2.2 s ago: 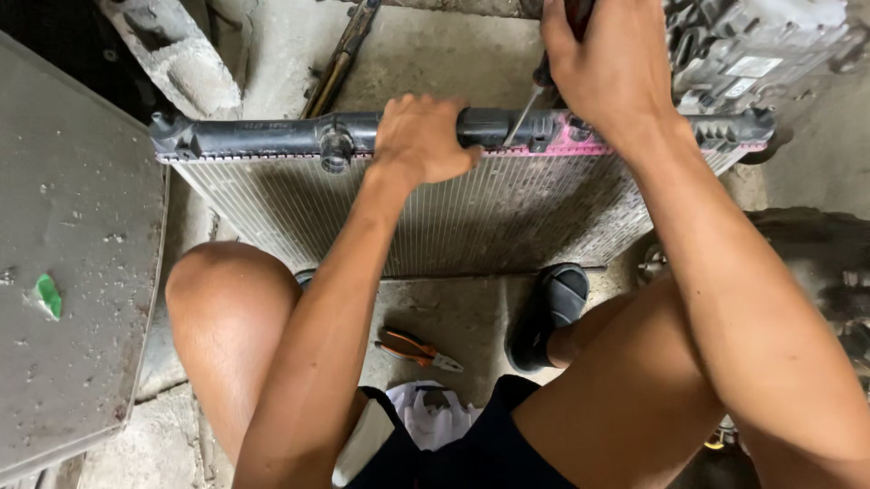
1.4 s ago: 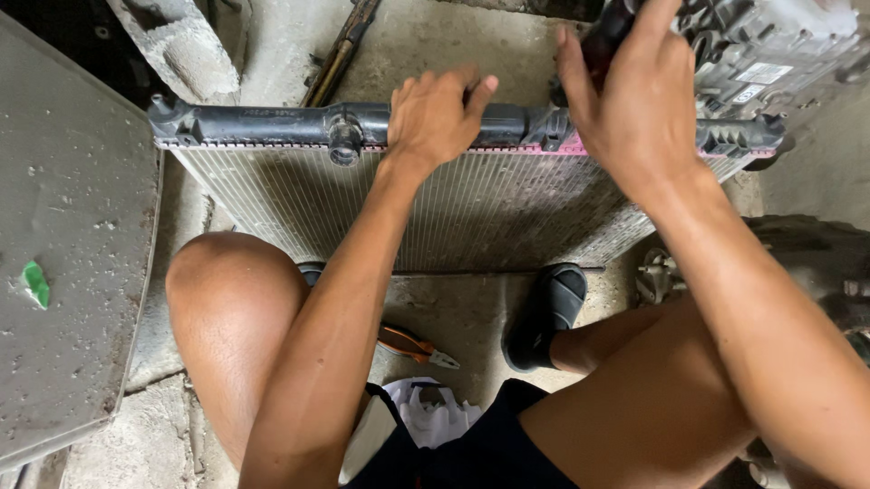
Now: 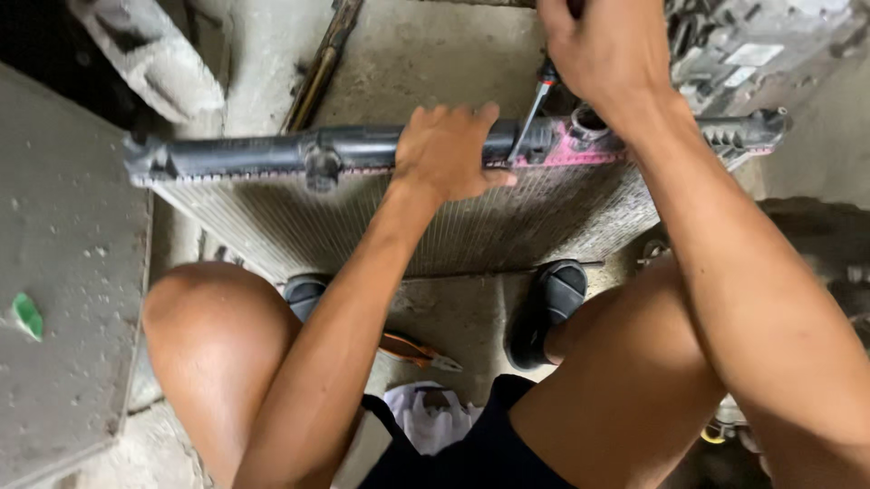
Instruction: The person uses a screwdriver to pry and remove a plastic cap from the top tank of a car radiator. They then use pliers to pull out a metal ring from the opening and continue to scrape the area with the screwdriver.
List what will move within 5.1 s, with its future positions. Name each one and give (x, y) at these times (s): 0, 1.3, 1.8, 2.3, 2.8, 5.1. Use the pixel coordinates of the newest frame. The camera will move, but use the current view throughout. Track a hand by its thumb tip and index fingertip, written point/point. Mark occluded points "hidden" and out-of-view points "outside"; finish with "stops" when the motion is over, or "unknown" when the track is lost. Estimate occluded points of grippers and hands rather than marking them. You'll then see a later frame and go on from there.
screwdriver with dark red and black handle: (549, 73) hidden hidden (570, 103) (563, 105) (553, 106)
left hand: (511, 186)/(488, 114) (526, 176)/(501, 118) (533, 195)/(503, 135) (512, 184)/(499, 118) (523, 182)/(501, 118) (525, 185)/(506, 115)

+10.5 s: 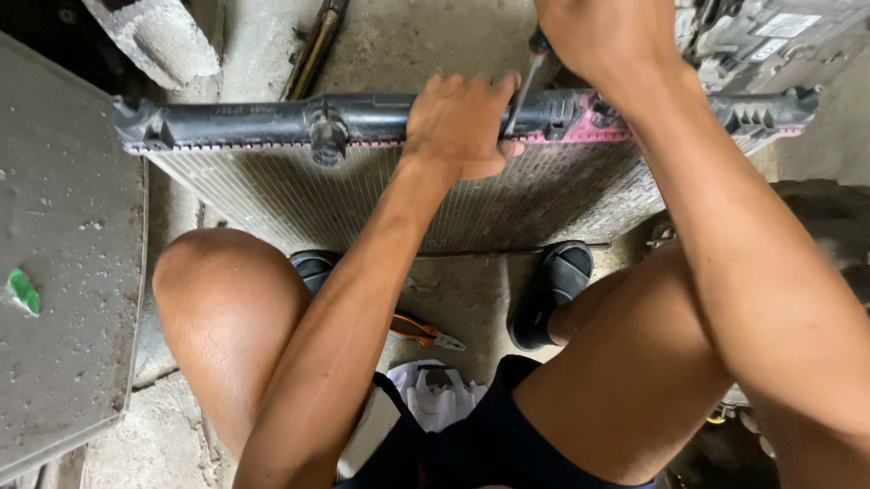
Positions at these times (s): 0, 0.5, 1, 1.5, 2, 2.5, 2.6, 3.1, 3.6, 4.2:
screwdriver with dark red and black handle: hidden (559, 56) (544, 43) (541, 12) (585, 16) (589, 40) (591, 45) (580, 33) (564, 32) (573, 33)
left hand: (516, 152)/(506, 81) (522, 149)/(502, 76) (516, 145)/(495, 82) (510, 149)/(489, 88) (511, 150)/(494, 88) (530, 147)/(499, 91) (531, 146)/(501, 86) (531, 144)/(499, 81) (533, 148)/(494, 101) (537, 151)/(493, 108)

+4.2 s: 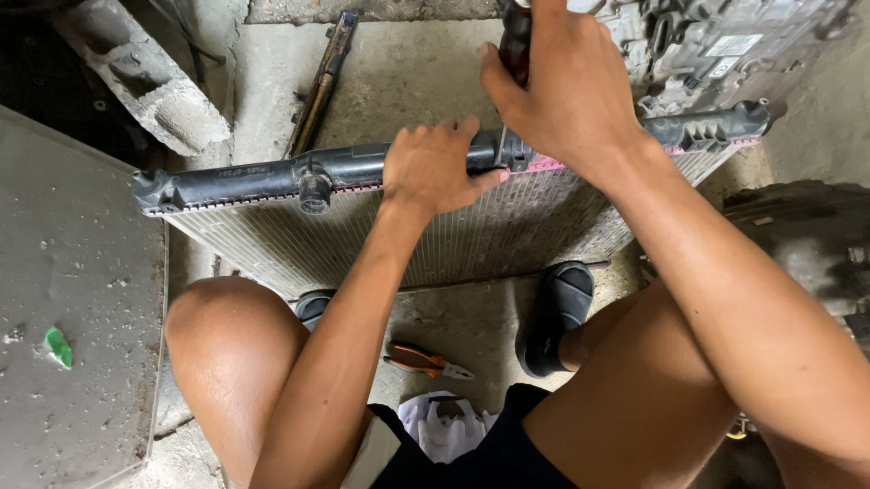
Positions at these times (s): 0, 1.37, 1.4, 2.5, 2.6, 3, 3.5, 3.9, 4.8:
screwdriver with dark red and black handle: (513, 79) (531, 93) (532, 89) (552, 91) (549, 87) (539, 87) (542, 151) (540, 99) (533, 80)
right hand: (493, 51)/(525, 7) (514, 78)/(550, 23) (514, 79)/(551, 25) (535, 79)/(579, 24) (532, 70)/(577, 11) (520, 74)/(559, 17) (517, 146)/(554, 119) (527, 80)/(567, 24) (517, 56)/outside

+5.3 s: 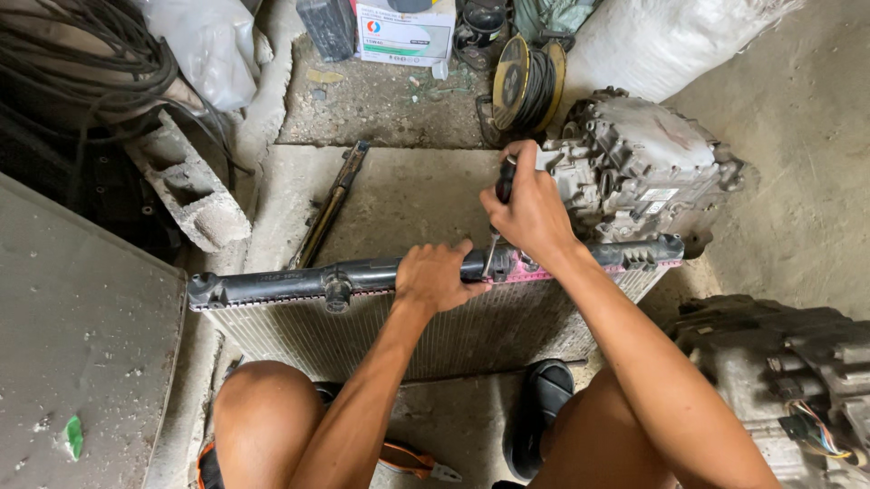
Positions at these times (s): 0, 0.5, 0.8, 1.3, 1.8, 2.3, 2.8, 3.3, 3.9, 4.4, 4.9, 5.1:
right hand: (489, 191)/(511, 156) (486, 200)/(503, 167) (487, 205)/(502, 176) (488, 193)/(506, 164) (482, 202)/(495, 176) (483, 197)/(498, 167) (477, 180)/(493, 149) (483, 168)/(500, 140) (471, 191)/(487, 162) (475, 173)/(492, 145) (480, 176)/(499, 148) (484, 187)/(505, 159)

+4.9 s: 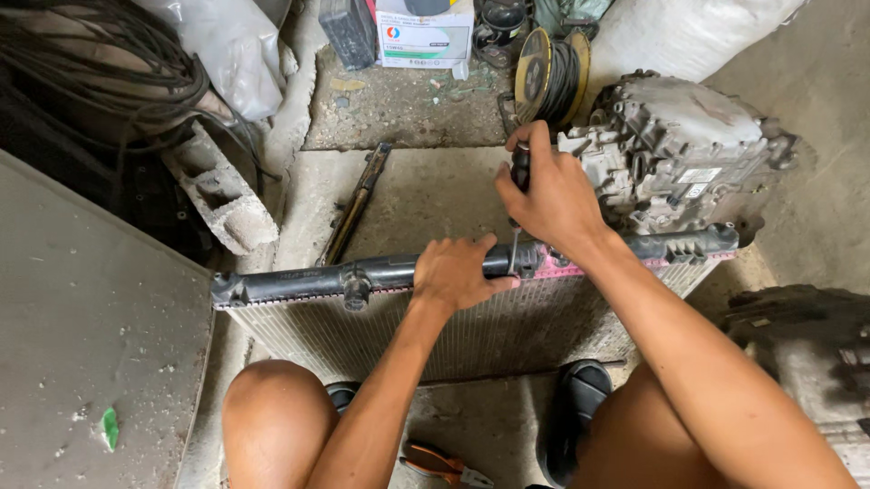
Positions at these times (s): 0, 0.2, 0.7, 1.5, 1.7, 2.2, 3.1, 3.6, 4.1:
screwdriver with dark red and black handle: (518, 200) (525, 207) (532, 224) (516, 219) (517, 232) (528, 246) (512, 202) (517, 193) (531, 209)
right hand: (504, 171)/(523, 141) (508, 182)/(529, 152) (517, 210)/(539, 185) (501, 198)/(515, 171) (494, 215)/(515, 191) (535, 204)/(518, 240) (506, 125)/(499, 168) (512, 111)/(505, 159) (544, 139)/(531, 186)

